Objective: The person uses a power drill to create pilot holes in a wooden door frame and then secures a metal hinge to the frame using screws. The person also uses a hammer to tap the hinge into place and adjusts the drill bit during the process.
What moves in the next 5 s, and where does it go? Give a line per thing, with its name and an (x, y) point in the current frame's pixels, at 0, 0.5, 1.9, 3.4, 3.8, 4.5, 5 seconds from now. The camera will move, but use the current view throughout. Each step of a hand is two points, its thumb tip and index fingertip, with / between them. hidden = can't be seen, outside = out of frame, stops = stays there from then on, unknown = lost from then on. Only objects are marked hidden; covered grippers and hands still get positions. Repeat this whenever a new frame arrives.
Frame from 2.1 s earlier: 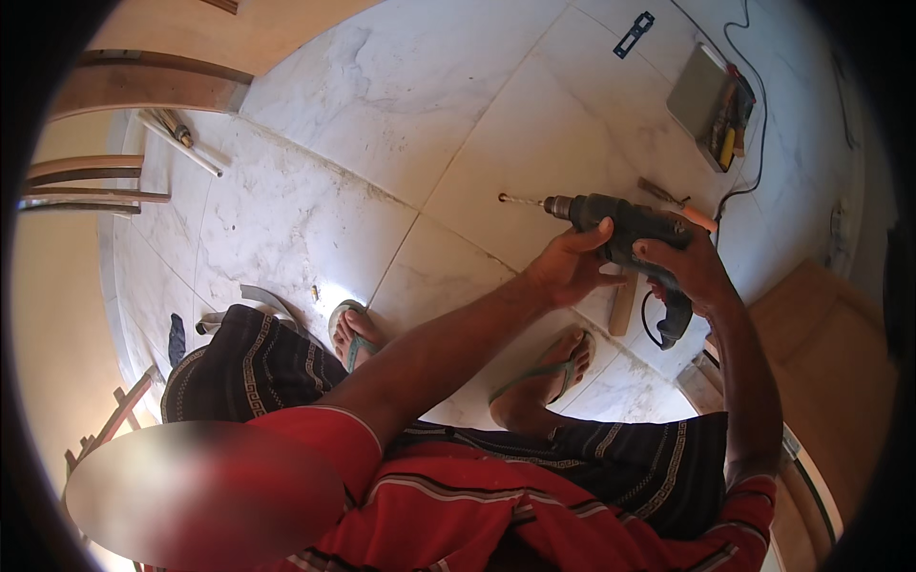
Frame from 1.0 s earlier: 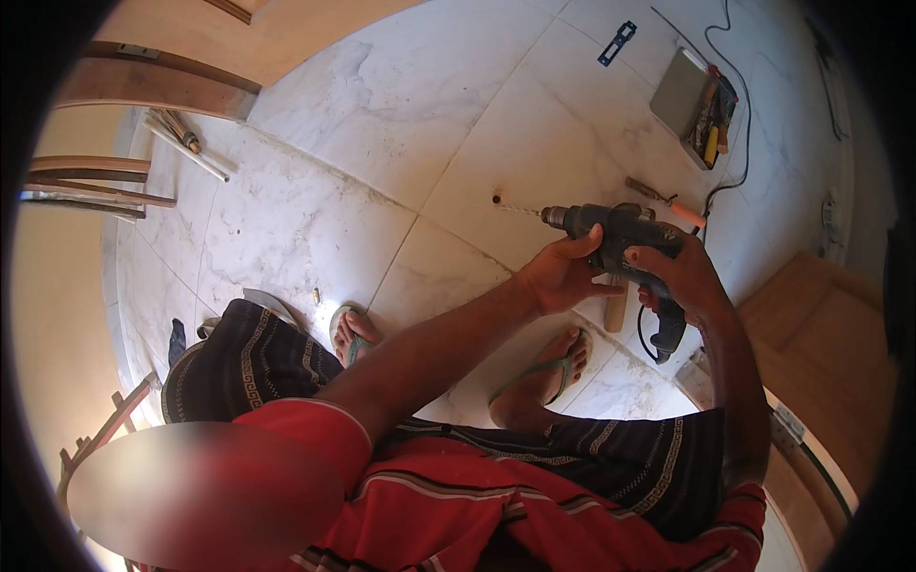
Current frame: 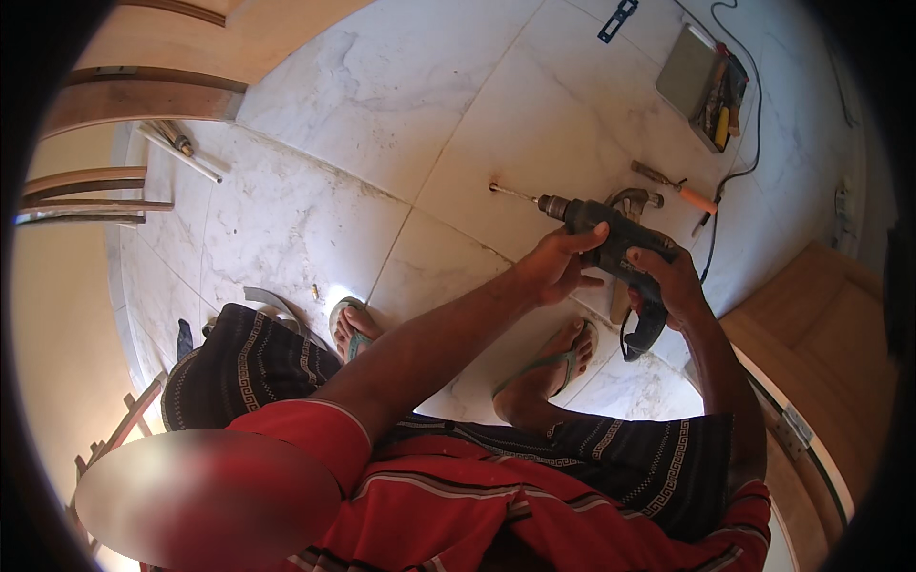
dark green corded power drill: (618, 240) (618, 244) (583, 170) (611, 140) (586, 140) (552, 181) (492, 187)
left hand: (601, 221)/(613, 227) (603, 224)/(612, 229) (536, 179)/(586, 164) (575, 143)/(609, 145) (540, 151)/(589, 145) (525, 148)/(527, 164) (471, 155)/(464, 166)
right hand: (632, 253)/(631, 251) (632, 256)/(630, 257) (590, 199)/(604, 163) (625, 146)/(631, 140) (590, 156)/(603, 146) (583, 178)/(563, 194) (517, 185)/(501, 205)

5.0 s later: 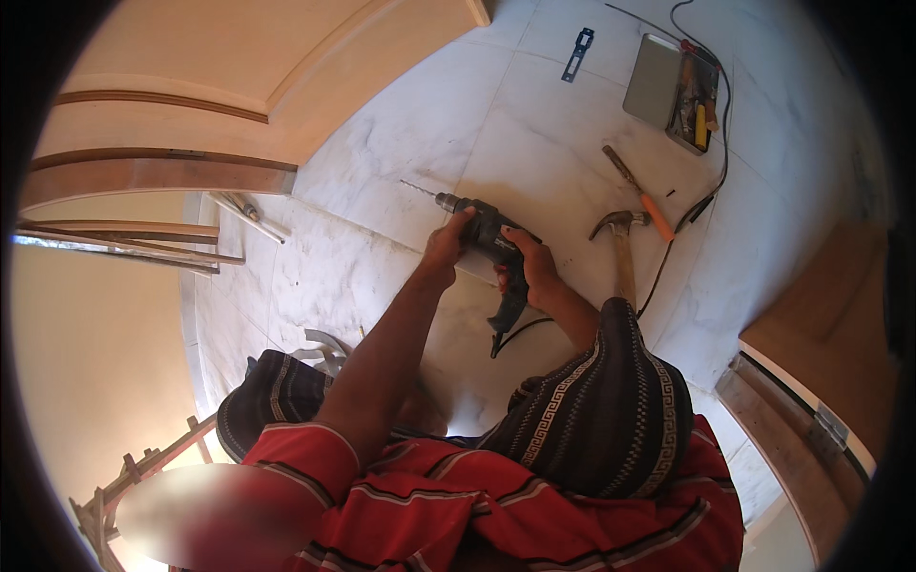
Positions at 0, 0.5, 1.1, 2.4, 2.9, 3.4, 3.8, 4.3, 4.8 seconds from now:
dark green corded power drill: (492, 235) (507, 239) (638, 225) (766, 186) (757, 181) (751, 198) (597, 271) (537, 253) (517, 253)
light wooden panel door with metal bolt: (250, 69) (250, 69) (250, 69) hidden hidden (218, 77) (230, 209) stops
left hand: (470, 210)/(474, 220) (437, 160)/(463, 171) (513, 161)/(514, 151) unknown
right hand: (507, 229)/(500, 248) (540, 232)/(517, 250) (684, 246)/(631, 237) (747, 192)/(773, 205) (738, 187)/(767, 197) (757, 205)/(754, 204) (601, 354)/(609, 229) (524, 289)/(544, 227) (503, 286)/(523, 231)

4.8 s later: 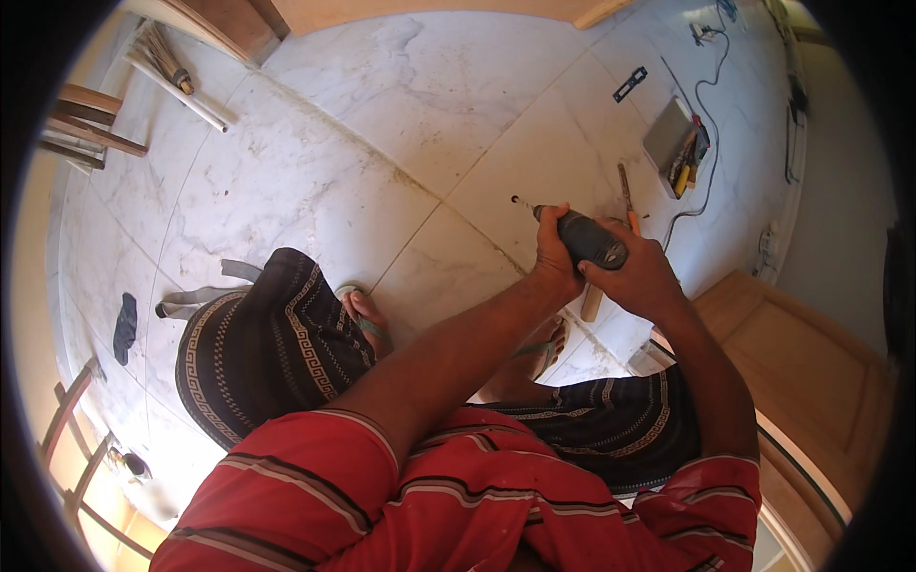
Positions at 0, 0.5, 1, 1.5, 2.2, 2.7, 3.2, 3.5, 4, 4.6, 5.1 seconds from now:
dark green corded power drill: (587, 239) (590, 237) (586, 235) (587, 234) (589, 232) (587, 229) (587, 222) (587, 218) (590, 219) (584, 210) (590, 215)
left hand: (563, 201)/(590, 219) (563, 199)/(590, 218) (557, 199)/(584, 216) (559, 195)/(586, 213) (560, 193)/(587, 212) (557, 192)/(583, 210) (557, 186)/(584, 205) (557, 184)/(584, 201) stops
right hand: (589, 268)/(600, 223) (591, 268)/(602, 223) (588, 266)/(598, 221) (590, 262)/(601, 219) (591, 261)/(599, 219) (590, 258)/(596, 219) (590, 250)/(597, 217) (589, 246)/(595, 215) stops

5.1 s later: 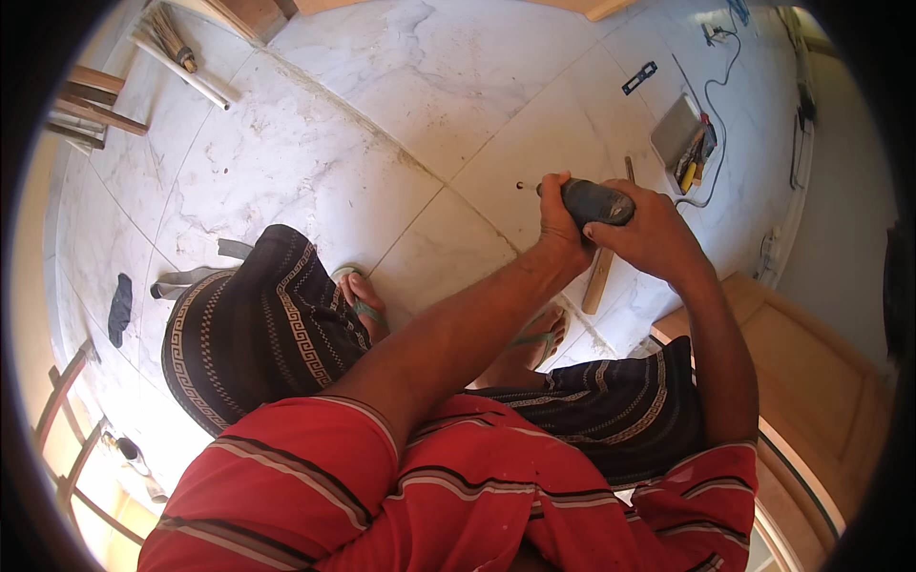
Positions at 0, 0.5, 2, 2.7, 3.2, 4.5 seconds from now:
right hand: (600, 231)/(603, 196) (600, 232)/(602, 201) (603, 231)/(606, 198) (601, 232)/(603, 203) (600, 234)/(604, 207) (609, 243)/(611, 215)

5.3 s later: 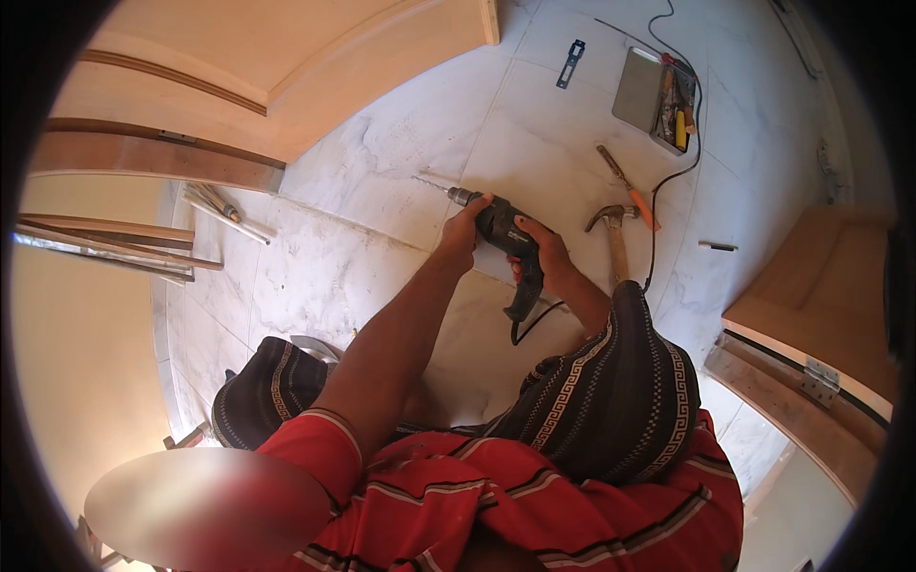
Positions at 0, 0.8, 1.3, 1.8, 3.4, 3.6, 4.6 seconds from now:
dark green corded power drill: (508, 233) (599, 225) (688, 244) (673, 241) (723, 185) (729, 175) (736, 197)
light wooden panel door with metal bolt: (258, 64) (258, 64) (258, 64) (258, 64) (322, 56) (309, 75) (210, 213)
left hand: (489, 195)/(488, 209) (500, 135)/(508, 157) (590, 125)/(593, 149) (609, 138)/(598, 157) outside outside (392, 99)/(242, 102)
right hand: (521, 218)/(515, 239) (611, 205)/(547, 226) (643, 223)/(592, 232) (647, 235)/(585, 241) (706, 193)/(734, 189) (710, 173)/(736, 169) (500, 231)/(500, 238)

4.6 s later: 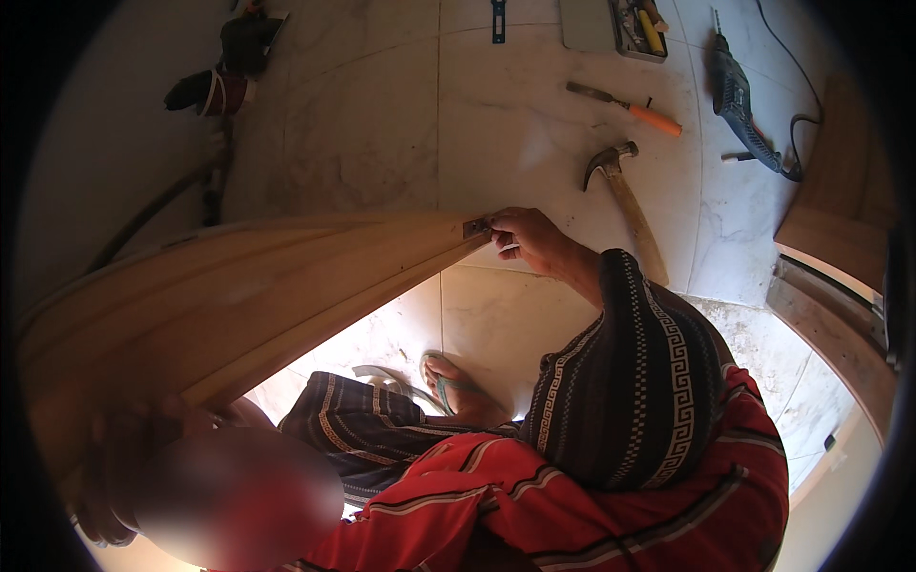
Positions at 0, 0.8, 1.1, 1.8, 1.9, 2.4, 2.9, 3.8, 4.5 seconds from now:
light wooden panel door with metal bolt: (229, 307) (228, 305) (226, 311) (230, 307) (226, 309) (211, 301) (210, 307) (166, 320) (198, 323)
left hand: (146, 398)/(127, 396) (170, 407)/(144, 402) (178, 392)/(150, 389) (196, 365)/(167, 361) (197, 377)/(166, 371) (218, 336)/(183, 331) (249, 328)/(208, 325) (214, 397)/(186, 383) (256, 462)/(173, 405)
right hand: (494, 221)/(497, 228) (498, 236)/(495, 230) (495, 240)/(497, 235) (500, 210)/(502, 216) (515, 222)/(510, 230) (482, 225)/(486, 226) (510, 221)/(513, 227) (543, 184)/(543, 184) (533, 257)/(505, 228)

